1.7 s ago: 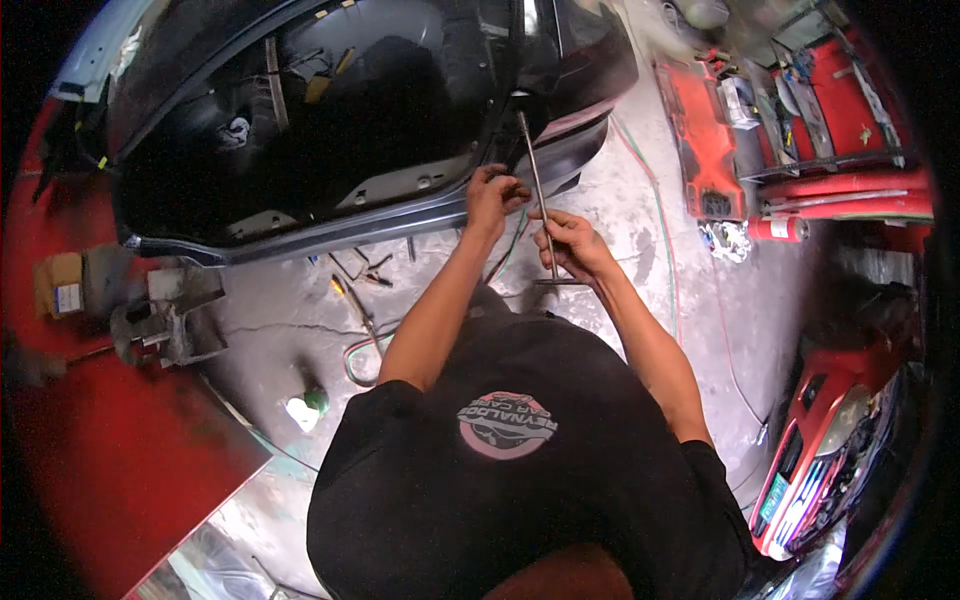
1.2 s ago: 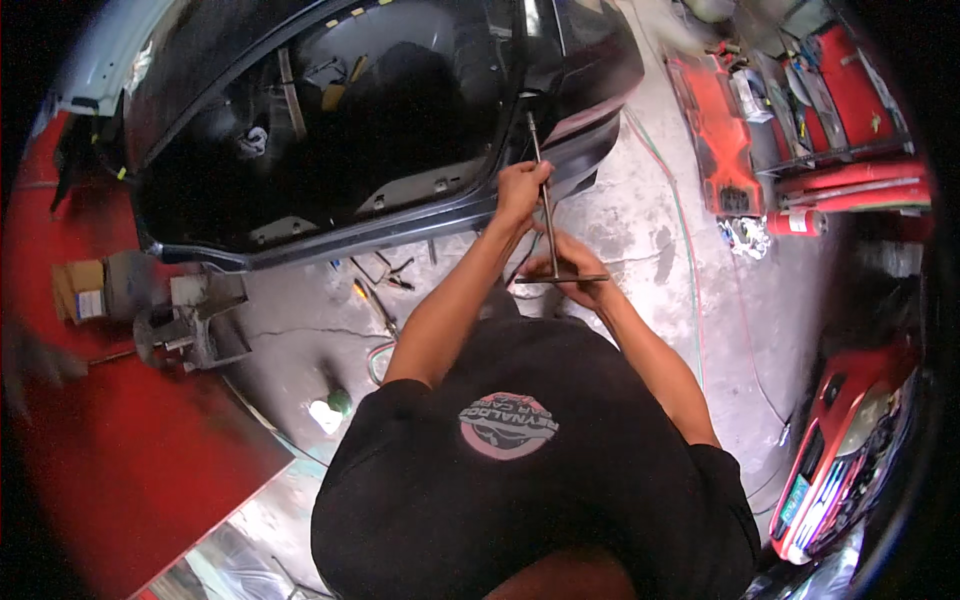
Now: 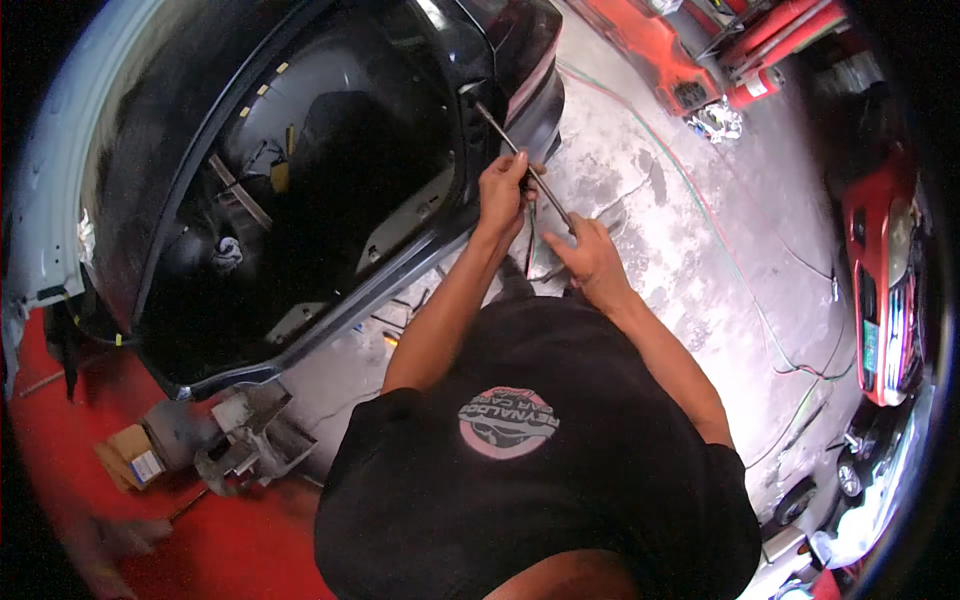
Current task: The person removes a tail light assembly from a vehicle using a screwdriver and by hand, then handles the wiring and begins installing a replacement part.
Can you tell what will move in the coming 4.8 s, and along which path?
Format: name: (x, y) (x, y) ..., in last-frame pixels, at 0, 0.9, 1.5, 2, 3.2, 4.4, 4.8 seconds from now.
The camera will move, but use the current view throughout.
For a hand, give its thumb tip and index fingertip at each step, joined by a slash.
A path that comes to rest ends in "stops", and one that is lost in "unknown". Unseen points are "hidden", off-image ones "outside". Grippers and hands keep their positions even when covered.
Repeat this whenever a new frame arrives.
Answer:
left hand: (521, 152)/(531, 164) (524, 148)/(532, 154) (521, 154)/(526, 162) (517, 154)/(520, 163) (508, 152)/(518, 161) (482, 138)/(493, 136) (465, 101)/(473, 113)
right hand: (579, 264)/(548, 230) (551, 210)/(556, 217) (550, 207)/(552, 216) (543, 206)/(541, 219) (532, 200)/(533, 215) (530, 193)/(529, 202) (547, 190)/(557, 191)

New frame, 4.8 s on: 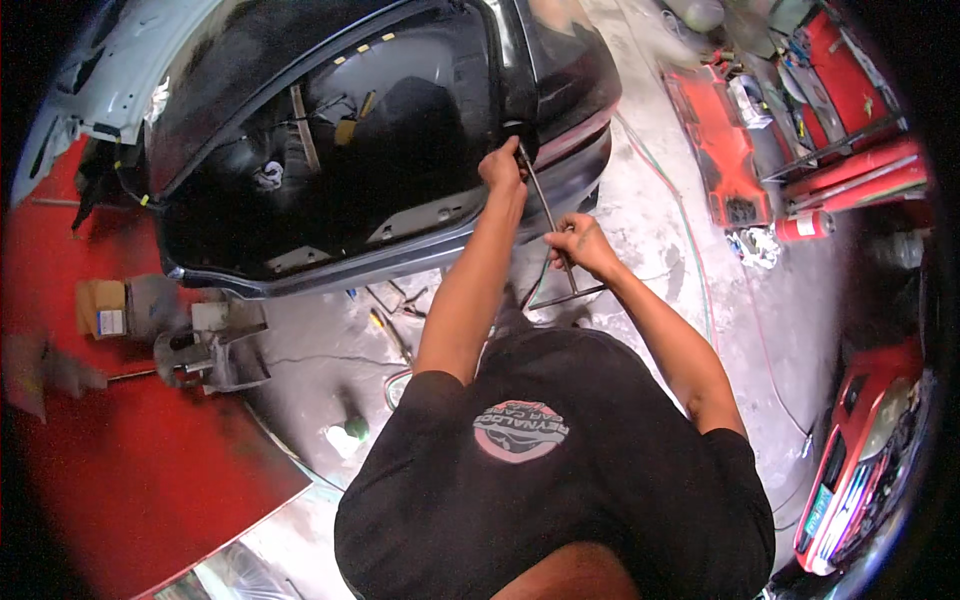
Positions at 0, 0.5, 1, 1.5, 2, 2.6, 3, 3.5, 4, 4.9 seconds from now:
metal T-handle socket wrench: (547, 214) (605, 218) (663, 155) (613, 49) (603, 37) (608, 41) (608, 40) (611, 43) (612, 49) (636, 70)
red tail light assembly: (571, 129) (571, 129) (573, 130) (573, 126) (577, 121) (580, 120) (582, 123) (578, 121) (582, 125) (588, 143)
left hand: (513, 134)/(516, 146) (514, 155)/(521, 158) (547, 190)/(526, 176) (544, 174)/(533, 176) (542, 171)/(529, 170) (544, 172)/(526, 173) (545, 177)/(523, 178) (545, 172)/(530, 168) (541, 177)/(534, 180) (519, 182)/(526, 194)
right hand: (548, 236)/(557, 241) (597, 248)/(598, 252) (643, 149)/(640, 144) (598, 42)/(592, 52) (593, 44)/(598, 59) (594, 38)/(598, 56) (593, 36)/(596, 52) (594, 39)/(596, 53) (599, 41)/(604, 56) (622, 59)/(618, 70)

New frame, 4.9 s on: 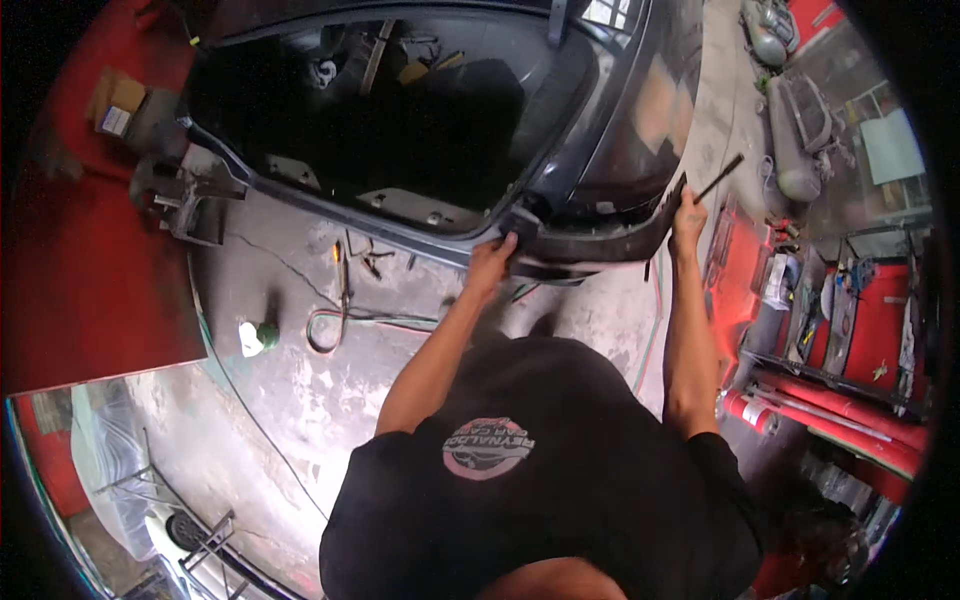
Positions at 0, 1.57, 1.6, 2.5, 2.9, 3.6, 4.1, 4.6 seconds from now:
metal T-handle socket wrench: (691, 204) (423, 207) (426, 209) (454, 208) (451, 310) (464, 366) (465, 359) (463, 353)
red tail light assembly: (597, 243) (320, 248) (323, 245) hidden hidden hidden hidden hidden
left hand: (513, 237)/(513, 251) (226, 284)/(245, 266) (229, 274)/(248, 259) (416, 130)/(422, 126) (547, 160)/(542, 155) (588, 185)/(583, 181) (583, 185)/(579, 181) (582, 177)/(579, 175)
right hand: (687, 187)/(676, 191) (407, 149)/(403, 155) (407, 151)/(405, 158) (436, 225)/(435, 229) (452, 319)/(451, 317) (460, 368)/(457, 372) (461, 362)/(461, 369) (458, 355)/(457, 362)

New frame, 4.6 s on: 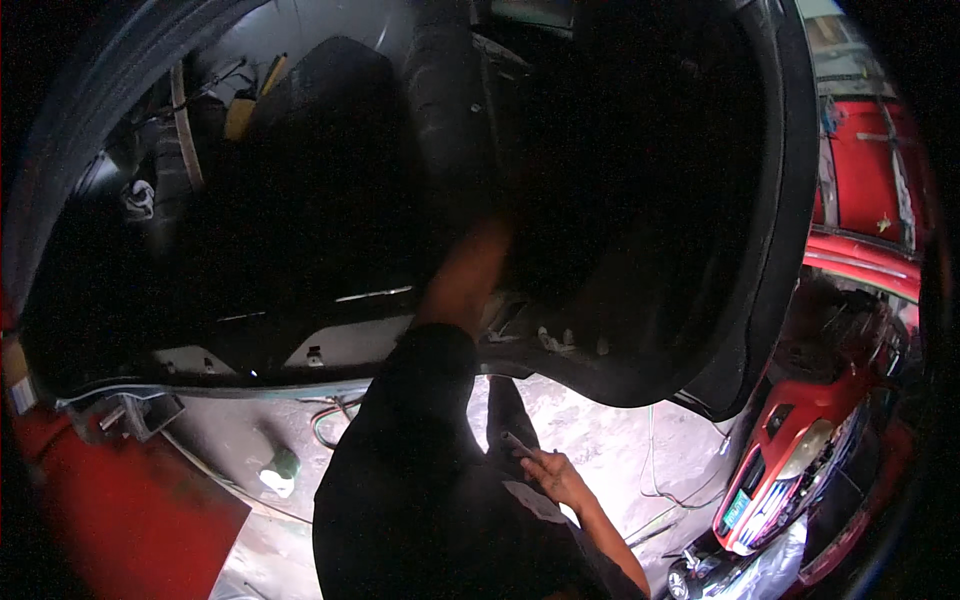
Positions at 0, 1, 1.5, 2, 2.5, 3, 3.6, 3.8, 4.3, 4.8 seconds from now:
metal T-handle socket wrench: (525, 451) (411, 281) hidden hidden hidden hidden hidden hidden hidden hidden
left hand: (550, 153)/(539, 147) (415, 359)/(418, 339) (468, 156)/(459, 146) (482, 180)/(475, 170) (508, 393)/(500, 371) (578, 375)/(541, 347) (588, 328)/(534, 297) (592, 324)/(536, 292) (573, 333)/(539, 315) (574, 324)/(537, 309)
right hand: (525, 462)/(523, 461) (416, 320)/(419, 283) (529, 465)/(526, 447) (579, 456)/(577, 438) (597, 346)/(596, 313) (599, 327)/(586, 297) (605, 321)/(587, 297) (607, 323)/(587, 303) (695, 433)/(674, 433) (675, 268)/(643, 245)

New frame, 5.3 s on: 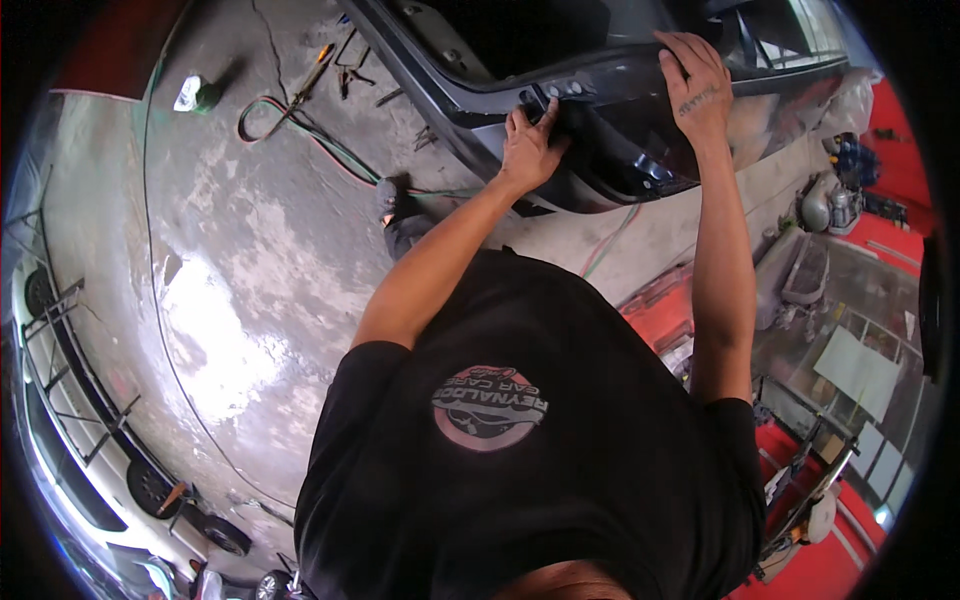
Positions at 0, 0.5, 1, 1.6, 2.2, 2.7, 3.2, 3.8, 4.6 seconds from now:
left hand: (565, 142)/(554, 101) (559, 135)/(547, 92) (557, 131)/(553, 90) (525, 82)/(520, 63) (515, 82)/(513, 75) (574, 135)/(562, 103) (588, 134)/(581, 107) (608, 156)/(584, 103) (572, 165)/(578, 145)

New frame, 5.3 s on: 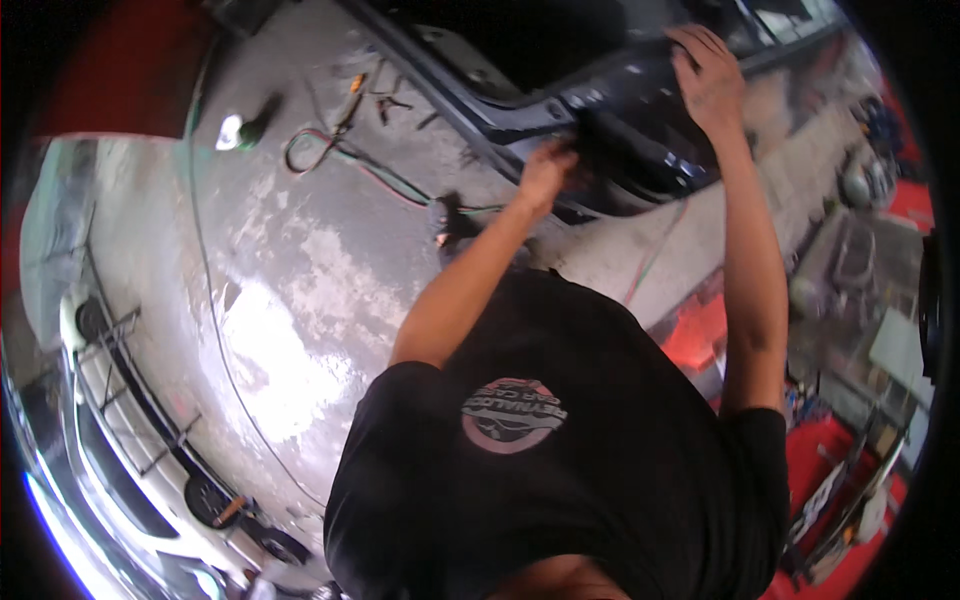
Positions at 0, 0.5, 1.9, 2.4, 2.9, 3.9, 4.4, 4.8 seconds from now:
left hand: (575, 157)/(574, 139) (464, 220)/(468, 213) (551, 132)/(564, 131) (594, 127)/(596, 137) (580, 140)/(586, 149) (586, 145)/(606, 145) (586, 142)/(597, 149) (584, 143)/(598, 145)
right hand: (681, 48)/(673, 29) (691, 56)/(683, 37) (707, 68)/(703, 55) (710, 72)/(707, 62) (706, 66)/(710, 69) (706, 63)/(708, 61) (702, 64)/(701, 53) (702, 63)/(699, 51)

